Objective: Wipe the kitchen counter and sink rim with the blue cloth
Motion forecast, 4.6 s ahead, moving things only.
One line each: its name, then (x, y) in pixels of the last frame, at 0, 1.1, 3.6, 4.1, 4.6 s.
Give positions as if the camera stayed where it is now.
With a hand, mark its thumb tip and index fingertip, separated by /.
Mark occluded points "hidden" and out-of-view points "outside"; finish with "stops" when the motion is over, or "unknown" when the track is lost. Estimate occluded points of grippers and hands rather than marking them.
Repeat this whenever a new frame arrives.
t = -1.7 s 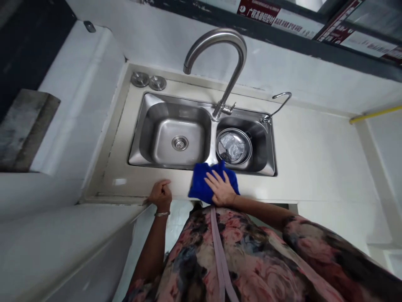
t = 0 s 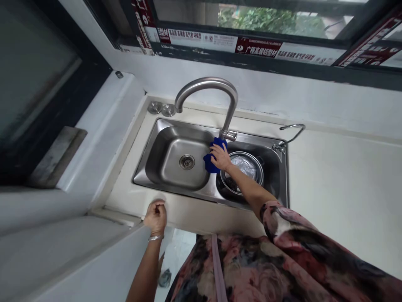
blue cloth: (215, 155) (280, 218) (294, 135) (276, 126) (305, 172)
right hand: (212, 157)/(209, 155) (283, 235)/(278, 229) (287, 138)/(285, 132) (279, 126)/(279, 122) (300, 177)/(304, 170)

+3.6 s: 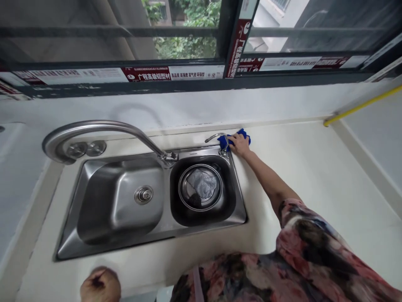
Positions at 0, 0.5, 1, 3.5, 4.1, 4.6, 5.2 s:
blue cloth: (234, 139) (218, 135) (251, 172) (156, 145) (212, 138) (203, 139) (194, 153)
right hand: (229, 144)/(227, 138) (219, 135)/(219, 131) (248, 178)/(250, 170) (167, 147)/(160, 143) (209, 142)/(208, 136) (198, 146)/(200, 136) (190, 164)/(182, 156)

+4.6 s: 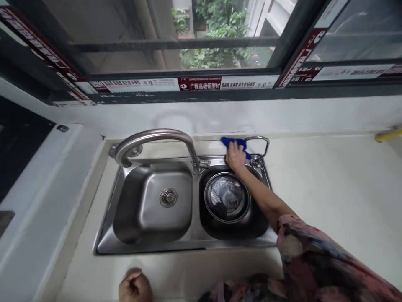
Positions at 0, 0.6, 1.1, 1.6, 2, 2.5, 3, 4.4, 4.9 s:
blue cloth: (235, 146) (223, 160) (245, 161) (251, 176) (288, 178) (263, 157) (274, 178) (283, 200) (275, 156)
left hand: (144, 274)/(142, 275) (140, 274)/(138, 275) (138, 273)/(141, 270) (139, 272)/(142, 269) (141, 270)/(142, 265) (137, 274)/(140, 268) (140, 271)/(142, 263) (145, 270)/(146, 260) (142, 271)/(144, 263)
right hand: (229, 153)/(231, 143) (219, 170)/(211, 162) (237, 170)/(242, 156) (244, 182)/(244, 171) (287, 171)/(285, 160) (265, 165)/(258, 156) (275, 185)/(265, 174) (285, 209)/(273, 196) (271, 161)/(263, 154)

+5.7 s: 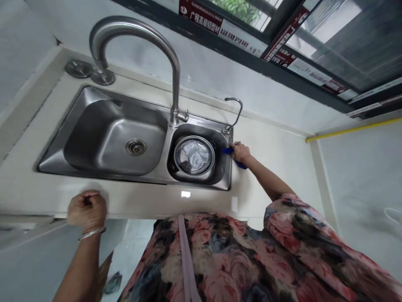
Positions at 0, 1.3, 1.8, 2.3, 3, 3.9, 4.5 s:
blue cloth: (234, 155) (237, 186) (241, 151) (237, 158) (222, 192) (165, 177) (169, 141)
left hand: (93, 196)/(96, 190) (93, 195)/(95, 188) (92, 194)/(95, 191) (92, 194)/(96, 189) (93, 196)/(98, 192) (91, 200)/(97, 197) (92, 201)/(99, 199)
right hand: (233, 152)/(230, 147) (234, 184)/(235, 177) (238, 148)/(240, 143) (232, 164)/(229, 155) (213, 194)/(212, 186) (151, 173)/(150, 170) (160, 131)/(161, 129)

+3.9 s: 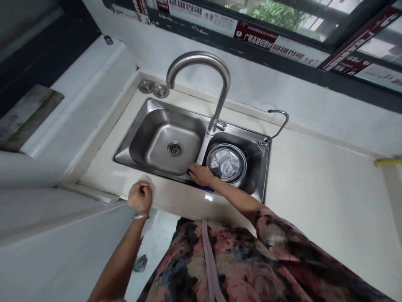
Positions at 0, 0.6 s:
blue cloth: (200, 179) (206, 145)
right hand: (188, 173)/(187, 170) (199, 136)/(200, 134)

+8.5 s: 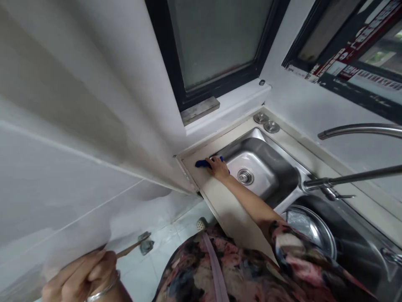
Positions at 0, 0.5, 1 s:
blue cloth: (207, 163) (244, 156) (218, 162)
right hand: (207, 167)/(205, 159) (241, 149)/(247, 141) (205, 171)/(204, 165)

